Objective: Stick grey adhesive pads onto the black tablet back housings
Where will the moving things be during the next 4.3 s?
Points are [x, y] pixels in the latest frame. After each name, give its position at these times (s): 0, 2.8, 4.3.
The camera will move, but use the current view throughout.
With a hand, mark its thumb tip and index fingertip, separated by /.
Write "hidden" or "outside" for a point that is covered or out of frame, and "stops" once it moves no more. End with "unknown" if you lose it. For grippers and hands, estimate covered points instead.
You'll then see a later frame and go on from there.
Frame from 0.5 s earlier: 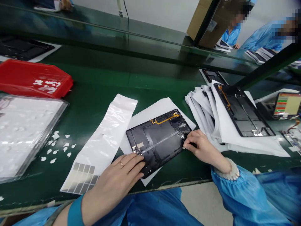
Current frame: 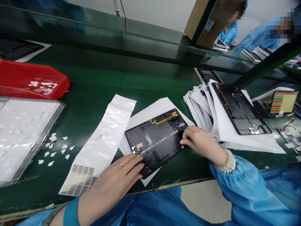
black tablet back housing: [240, 110] [198, 146] [172, 149]
white foam sheet: [238, 116] [194, 139] [170, 149]
left hand: [138, 172]/[143, 165] [157, 161]/[160, 151] [100, 176]/[99, 162]

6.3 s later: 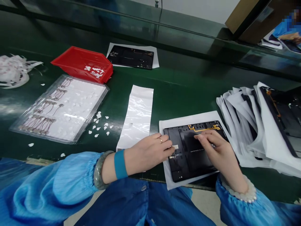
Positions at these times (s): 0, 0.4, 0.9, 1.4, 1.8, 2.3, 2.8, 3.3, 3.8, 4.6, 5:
small wired component: hidden hidden hidden hidden hidden hidden hidden [52, 113] [53, 119] [88, 120] [168, 164]
left hand: [168, 154]/[173, 148] [168, 155]/[173, 149] [170, 155]/[174, 147] [169, 156]/[172, 144] [166, 153]/[170, 144] [45, 123]/[46, 119] [50, 111]/[54, 116] [56, 116]/[67, 124] [46, 123]/[57, 115] [73, 123]/[80, 111] [159, 169]/[162, 157]
right hand: [197, 136]/[194, 140] [189, 138]/[188, 142] [189, 139]/[187, 142] [189, 139]/[187, 142] [189, 143]/[190, 144] unknown

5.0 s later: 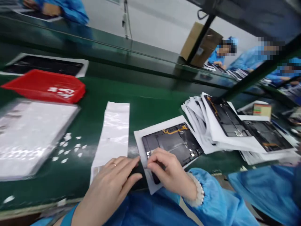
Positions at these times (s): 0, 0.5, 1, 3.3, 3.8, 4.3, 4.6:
small wired component: [146, 166] [193, 158] [192, 152] hidden hidden hidden hidden
left hand: [139, 174]/[141, 163] [153, 178]/[156, 173] [151, 178]/[156, 173] [206, 189]/[207, 187] [221, 130]/[215, 135] [213, 128]/[209, 129] [209, 123]/[205, 123]
right hand: [151, 161]/[150, 167] [194, 154]/[194, 159] [192, 155]/[197, 155] [247, 127]/[246, 130] [247, 128]/[240, 125] [235, 135]/[232, 137] [232, 133]/[230, 135]

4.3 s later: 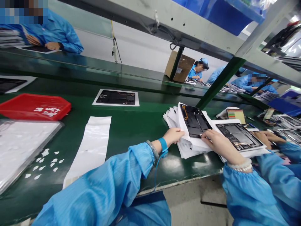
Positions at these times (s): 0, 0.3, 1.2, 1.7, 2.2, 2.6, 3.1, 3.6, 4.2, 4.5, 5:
black tablet back housing: [196, 121] [194, 121] [134, 146] [136, 146] [137, 146] [131, 143] stops
white foam sheet: [194, 127] [192, 127] [144, 156] [145, 154] [144, 150] [140, 147] stops
white backing strip with grey adhesive pads: [89, 154] [89, 154] [89, 154] [89, 154] [89, 154] [89, 154] [85, 159] [86, 160] [92, 162] stops
left hand: [186, 133]/[184, 135] [181, 129]/[180, 130] [116, 143]/[117, 140] [115, 148]/[120, 144] [116, 150]/[121, 133] [76, 184]/[72, 170] [83, 177]/[78, 181] [85, 179]/[78, 176] [108, 164]/[112, 162] [104, 157]/[109, 157] [104, 157]/[109, 158]
right hand: [204, 137]/[203, 139] [199, 136]/[199, 138] [157, 155]/[158, 144] unknown

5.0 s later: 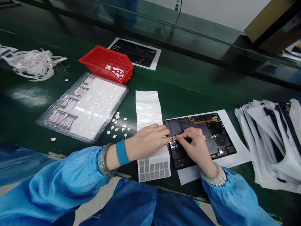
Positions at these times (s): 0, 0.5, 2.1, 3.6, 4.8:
small wired component: hidden hidden hidden [61, 110] [93, 125]
left hand: [167, 140]/[169, 141] [168, 140]/[171, 140] [174, 142]/[173, 134] [63, 111]/[62, 112] [85, 127]/[94, 125]
right hand: [177, 135]/[178, 142] [177, 135]/[178, 141] [189, 133]/[189, 136] unknown

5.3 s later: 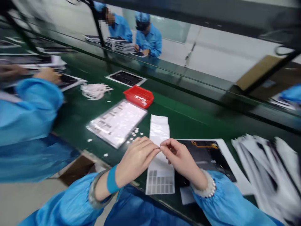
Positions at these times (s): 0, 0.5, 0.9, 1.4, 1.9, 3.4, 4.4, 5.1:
black tablet back housing: [205, 160] [205, 160] [205, 160] [205, 160] [203, 163] [205, 115] [213, 105] [213, 105]
white foam sheet: [213, 168] [213, 168] [213, 168] [213, 168] [207, 171] [207, 119] [213, 108] [213, 108]
small grey adhesive pad: [181, 156] [181, 156] [181, 156] [181, 156] [180, 157] [185, 111] hidden hidden
small wired component: [159, 148] [233, 178] [221, 179] [221, 172] hidden hidden hidden hidden
left hand: [160, 151]/[156, 156] [193, 201]/[198, 192] [198, 201]/[198, 193] [200, 200]/[199, 193] [176, 174]/[178, 164] [184, 153]/[188, 141] outside outside
right hand: [160, 148]/[161, 152] [234, 176]/[235, 183] [223, 177]/[222, 182] [225, 174]/[224, 174] [228, 159]/[229, 164] [230, 120]/[229, 121] outside outside

